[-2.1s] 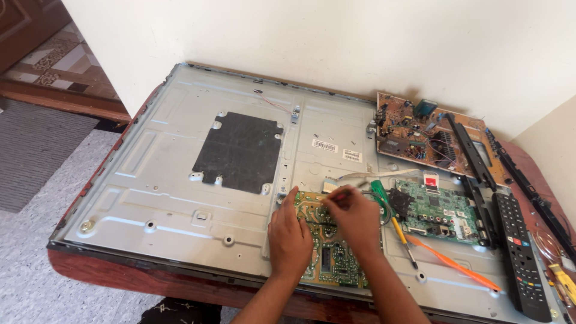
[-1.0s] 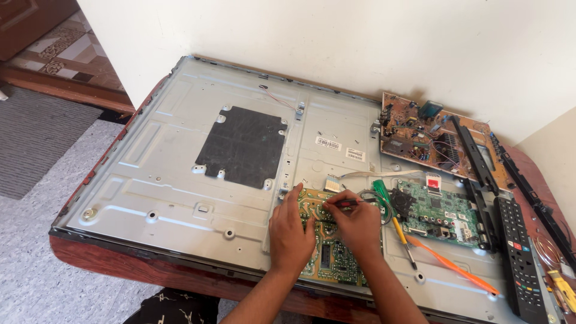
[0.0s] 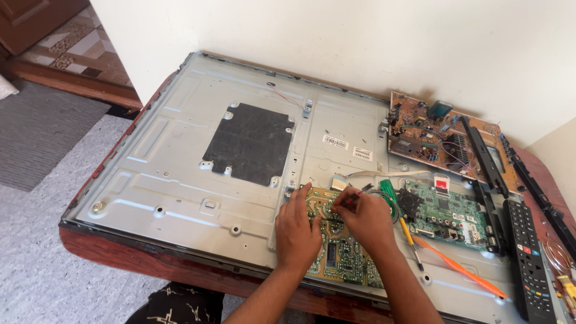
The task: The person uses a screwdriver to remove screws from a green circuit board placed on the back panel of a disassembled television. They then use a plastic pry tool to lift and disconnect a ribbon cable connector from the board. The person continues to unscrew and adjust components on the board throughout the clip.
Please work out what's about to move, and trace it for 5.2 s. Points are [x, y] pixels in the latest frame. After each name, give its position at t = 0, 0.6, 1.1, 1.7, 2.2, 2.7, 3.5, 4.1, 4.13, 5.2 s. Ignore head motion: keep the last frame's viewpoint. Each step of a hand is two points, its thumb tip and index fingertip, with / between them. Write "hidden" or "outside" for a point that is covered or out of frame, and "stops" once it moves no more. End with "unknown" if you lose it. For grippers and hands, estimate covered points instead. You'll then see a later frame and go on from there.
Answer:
red and black metal-tipped tool: [353, 198] [342, 190] [345, 193] [345, 192] [337, 192] [338, 192] [352, 186] [335, 190] stops
right hand: [332, 208]/[337, 208] [330, 201]/[336, 197] [332, 203]/[337, 199] [331, 205]/[333, 202] [329, 200]/[331, 197] [330, 200]/[330, 197] [339, 201]/[336, 192] [329, 200]/[331, 196] stops

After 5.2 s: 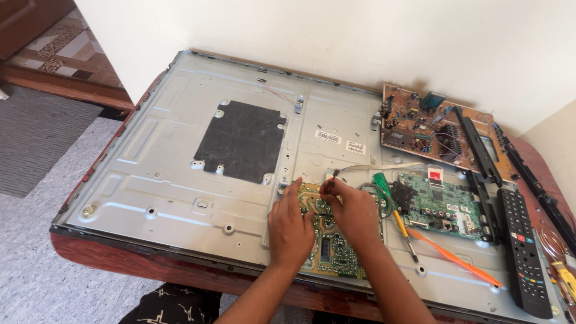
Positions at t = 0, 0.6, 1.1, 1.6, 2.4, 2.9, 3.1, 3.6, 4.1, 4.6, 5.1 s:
red and black metal-tipped tool: [329, 184] [332, 186] [332, 184] [325, 185] [334, 185] [330, 186] [335, 185] [358, 190] [363, 191] [374, 181] [375, 171]
right hand: [324, 193]/[325, 189] [327, 198]/[327, 194] [326, 198]/[327, 192] [324, 194]/[325, 189] [325, 193]/[327, 190] [327, 197]/[328, 192] [327, 197]/[328, 192] [337, 201]/[341, 195] [342, 200]/[346, 193] [349, 183]/[355, 176] [346, 176]/[351, 168]

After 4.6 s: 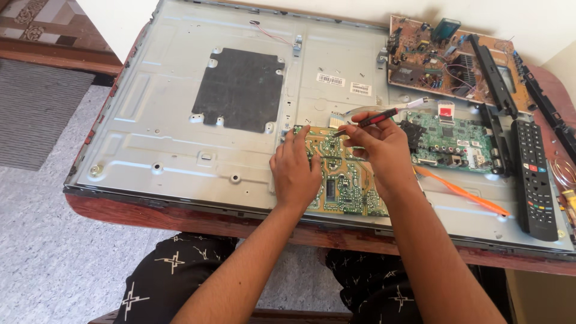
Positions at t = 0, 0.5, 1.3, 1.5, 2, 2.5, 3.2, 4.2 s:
red and black metal-tipped tool: [377, 119] [377, 105] [438, 188] [429, 192] [413, 213] stops
orange plastic brush tool: [463, 192] [463, 192] [463, 192] [463, 192] [463, 181] [423, 151] [394, 140] [394, 139]
left hand: [317, 157]/[304, 126] [317, 156]/[304, 124] [317, 155]/[303, 126] [317, 154]/[304, 125] [311, 154]/[305, 125] [307, 153]/[302, 124] stops
right hand: [352, 127]/[357, 120] [348, 118]/[353, 110] [449, 203]/[441, 193] [445, 205]/[438, 198] [459, 196]/[462, 185] [430, 166]/[419, 154] [385, 159]/[377, 143] [387, 159]/[379, 144]

